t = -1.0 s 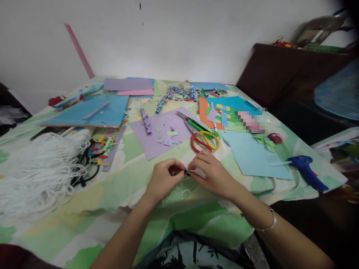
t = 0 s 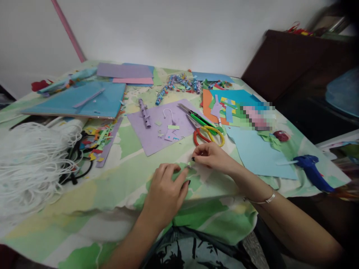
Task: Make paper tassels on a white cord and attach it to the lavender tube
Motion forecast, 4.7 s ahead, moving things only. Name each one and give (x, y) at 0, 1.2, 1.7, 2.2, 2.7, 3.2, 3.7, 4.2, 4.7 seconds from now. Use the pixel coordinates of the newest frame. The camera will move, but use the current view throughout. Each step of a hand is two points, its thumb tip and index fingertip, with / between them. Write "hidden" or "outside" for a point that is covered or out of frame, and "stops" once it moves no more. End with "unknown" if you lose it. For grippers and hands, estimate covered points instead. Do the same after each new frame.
small green paper piece: (190, 164) (190, 166) (190, 166) (191, 165) (190, 165) (191, 165) (191, 166) (190, 165) (187, 141)
left hand: (185, 179)/(189, 171) (189, 182)/(191, 171) (188, 183)/(191, 170) (191, 183)/(193, 167) (192, 183)/(192, 169) (192, 183)/(192, 169) (192, 183)/(193, 168) (192, 183)/(193, 170) (185, 149)/(188, 143)
right hand: (196, 160)/(194, 161) (196, 164)/(194, 165) (196, 165)/(196, 166) (197, 165)/(196, 166) (196, 165)/(195, 166) (197, 166)/(195, 166) (197, 166)/(194, 166) (197, 167)/(195, 167) (195, 140)/(193, 142)

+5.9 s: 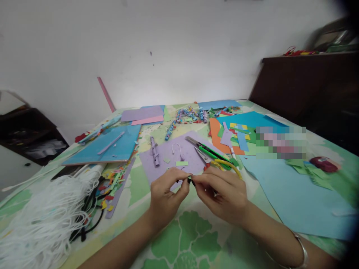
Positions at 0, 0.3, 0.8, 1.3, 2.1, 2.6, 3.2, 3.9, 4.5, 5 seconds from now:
small green paper piece: (190, 177) (191, 178) (196, 183) (197, 185) (191, 176) (193, 176) (191, 177) (193, 178) (192, 184) (191, 180)
left hand: (187, 179)/(193, 181) (187, 179)/(194, 181) (195, 188)/(204, 191) (194, 186)/(200, 190) (196, 176)/(199, 180) (194, 176)/(198, 176) (193, 176)/(196, 179) (195, 181)/(195, 181) (194, 180)/(192, 182) (189, 177)/(188, 177)
right hand: (198, 182)/(193, 185) (197, 181)/(196, 186) (195, 188)/(200, 181) (194, 185)/(200, 180) (192, 173)/(194, 174) (193, 169)/(196, 172) (192, 170)/(193, 173) (192, 173)/(191, 172) (191, 189)/(194, 184) (188, 183)/(194, 182)

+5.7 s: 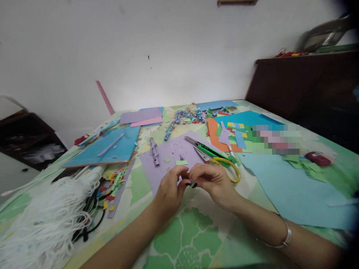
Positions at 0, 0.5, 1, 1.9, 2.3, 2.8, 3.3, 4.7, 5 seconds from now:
small green paper piece: (191, 182) (191, 186) (193, 184) (190, 170) (191, 170) (192, 169) (191, 172) (199, 160) (200, 160)
left hand: (188, 179)/(189, 172) (189, 184)/(192, 174) (192, 179)/(197, 178) (191, 170)/(188, 171) (191, 167)/(186, 171) (192, 168)/(190, 172) (193, 172)/(191, 175) (157, 152)/(150, 153) (155, 156)/(152, 160)
right hand: (192, 179)/(191, 185) (192, 181)/(192, 191) (193, 180)/(194, 189) (188, 174)/(191, 169) (192, 169)/(192, 168) (195, 169)/(190, 165) (195, 168)/(192, 166) (200, 154)/(201, 159) (200, 154)/(203, 155)

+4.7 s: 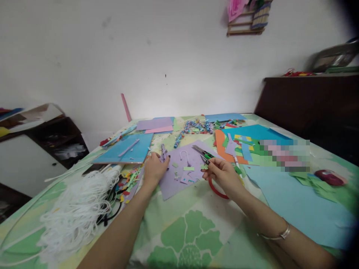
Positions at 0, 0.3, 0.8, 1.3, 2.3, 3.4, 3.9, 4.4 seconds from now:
lavender paper tube with black dots: (164, 155) (165, 156) (194, 156) (205, 164) (206, 166) (199, 178) stops
small green paper piece: (205, 167) (205, 166) (212, 155) (218, 152) (216, 154) (211, 159) (198, 175) (197, 179)
left hand: (168, 157)/(162, 157) (165, 161)/(162, 164) (184, 171)/(181, 171) (194, 182)/(191, 182) (192, 183)/(191, 185) (196, 193)/(189, 189) (194, 176)/(191, 178) (193, 181)/(194, 184)
right hand: (206, 161)/(207, 166) (206, 161)/(209, 163) (216, 156)/(216, 152) (222, 153)/(225, 150) (220, 153)/(225, 151) (214, 159)/(218, 156) (201, 176)/(201, 175) (204, 183)/(197, 184)

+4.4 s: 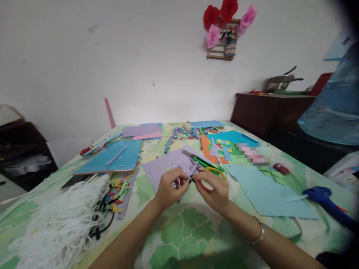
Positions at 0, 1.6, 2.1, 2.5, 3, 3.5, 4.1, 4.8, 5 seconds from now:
blue hot glue gun: (324, 199) (282, 200) (245, 208) (246, 210) (245, 211) (246, 211) (249, 213) (254, 214) (251, 214)
small green paper piece: (191, 178) (196, 187) (196, 188) stops
left hand: (188, 180)/(188, 183) (193, 193)/(197, 194) (194, 194)/(197, 194) (193, 193)/(196, 194) (194, 194)/(197, 195) stops
right hand: (197, 180)/(191, 182) (280, 210)/(258, 218) (251, 216)/(238, 227) (251, 220)/(240, 230) (250, 221)/(238, 231) (250, 221)/(238, 232) (254, 223)/(240, 233) (257, 226)/(243, 237) (255, 228)/(240, 233)

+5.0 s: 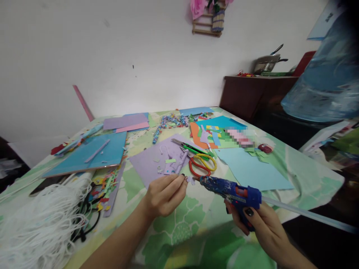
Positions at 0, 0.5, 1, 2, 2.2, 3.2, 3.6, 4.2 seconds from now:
blue hot glue gun: (240, 195) (253, 173) (270, 165) stops
lavender paper tube with black dots: (181, 162) (181, 162) (181, 162) (181, 160) (183, 161) (184, 153) stops
small green paper piece: (186, 179) (187, 176) (183, 172) (190, 141) (193, 143) (186, 146) stops
left hand: (184, 184)/(187, 185) (183, 181)/(188, 182) (180, 175)/(183, 178) (179, 167)/(176, 168) (179, 171)/(180, 170) (183, 170)/(179, 165) stops
right hand: (243, 206)/(229, 212) (253, 184)/(251, 175) (247, 170)/(247, 168) (192, 142)/(193, 143) (193, 144)/(195, 145) (185, 148)/(190, 149) stops

